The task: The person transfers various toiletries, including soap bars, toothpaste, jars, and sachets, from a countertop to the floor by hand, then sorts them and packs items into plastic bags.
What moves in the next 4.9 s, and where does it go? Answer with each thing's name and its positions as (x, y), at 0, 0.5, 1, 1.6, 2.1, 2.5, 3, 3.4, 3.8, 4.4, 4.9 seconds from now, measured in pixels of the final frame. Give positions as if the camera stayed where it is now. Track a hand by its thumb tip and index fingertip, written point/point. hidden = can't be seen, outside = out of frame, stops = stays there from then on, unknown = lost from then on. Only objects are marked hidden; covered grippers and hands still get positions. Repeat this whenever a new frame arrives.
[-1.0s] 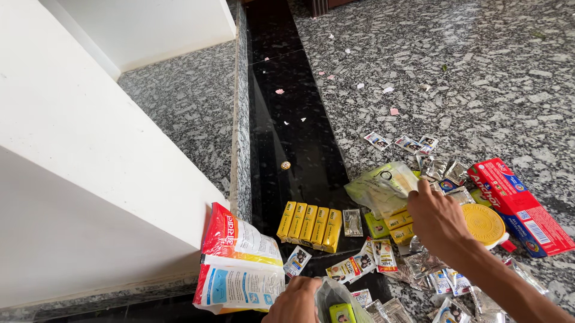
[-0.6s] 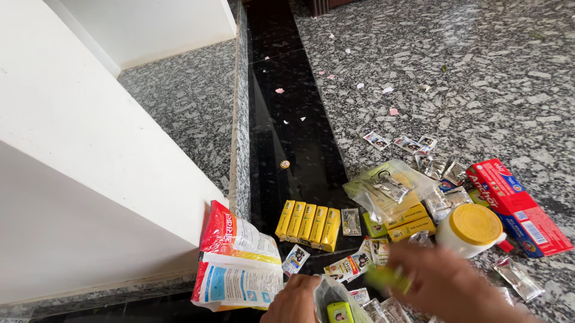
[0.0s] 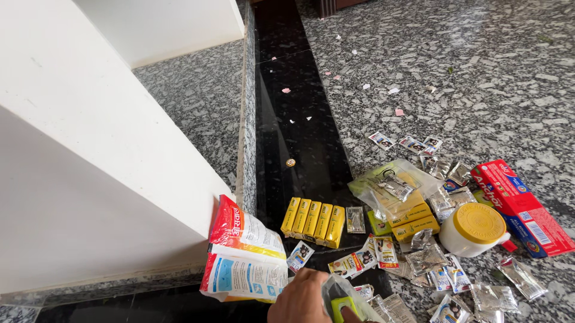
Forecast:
clear plastic packing bag: (346, 300) (347, 300) (342, 297) (337, 289) (338, 290) (337, 280) (348, 284) (331, 284) (337, 286) (337, 282) (349, 310)
translucent plastic bag with green packs and dark print: (392, 189) (392, 189) (392, 189) (392, 189) (392, 189) (392, 189) (392, 189) (392, 189) (392, 189) (377, 167) (397, 188)
green soap bar: (377, 224) (377, 224) (377, 224) (370, 251) (364, 274) hidden hidden hidden hidden hidden hidden
left hand: (322, 308)/(324, 277) (321, 311)/(324, 277) (319, 298)/(318, 278) (327, 301)/(320, 281) (315, 295)/(318, 278) (317, 293)/(323, 274) (318, 289)/(324, 277) (327, 293)/(321, 275) (332, 293)/(328, 277) (336, 297)/(325, 279) (336, 272)/(310, 236)
right hand: outside/(339, 321) outside/(340, 322) (376, 250)/(369, 244) (380, 229)/(366, 210) (376, 266)/(354, 256) (330, 307)/(324, 294) (332, 309)/(326, 302) (343, 293)/(336, 290) (387, 212)/(380, 190) (396, 165)/(383, 164) (382, 167)/(383, 165)

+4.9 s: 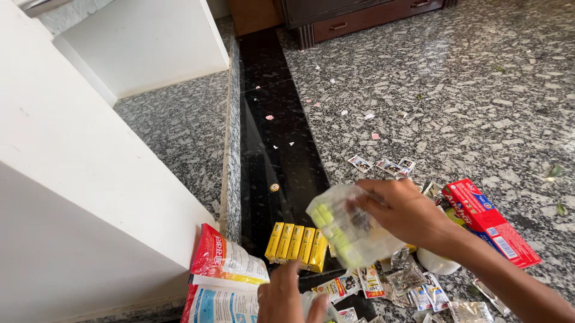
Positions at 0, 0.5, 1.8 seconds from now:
translucent plastic bag with green packs and dark print: (353, 227) (353, 285) (310, 240)
left hand: (323, 299)/(297, 264) (335, 265)/(308, 238) (285, 230)/(288, 237)
right hand: (358, 197)/(360, 194) (357, 245)/(353, 228) (375, 270)/(375, 270)

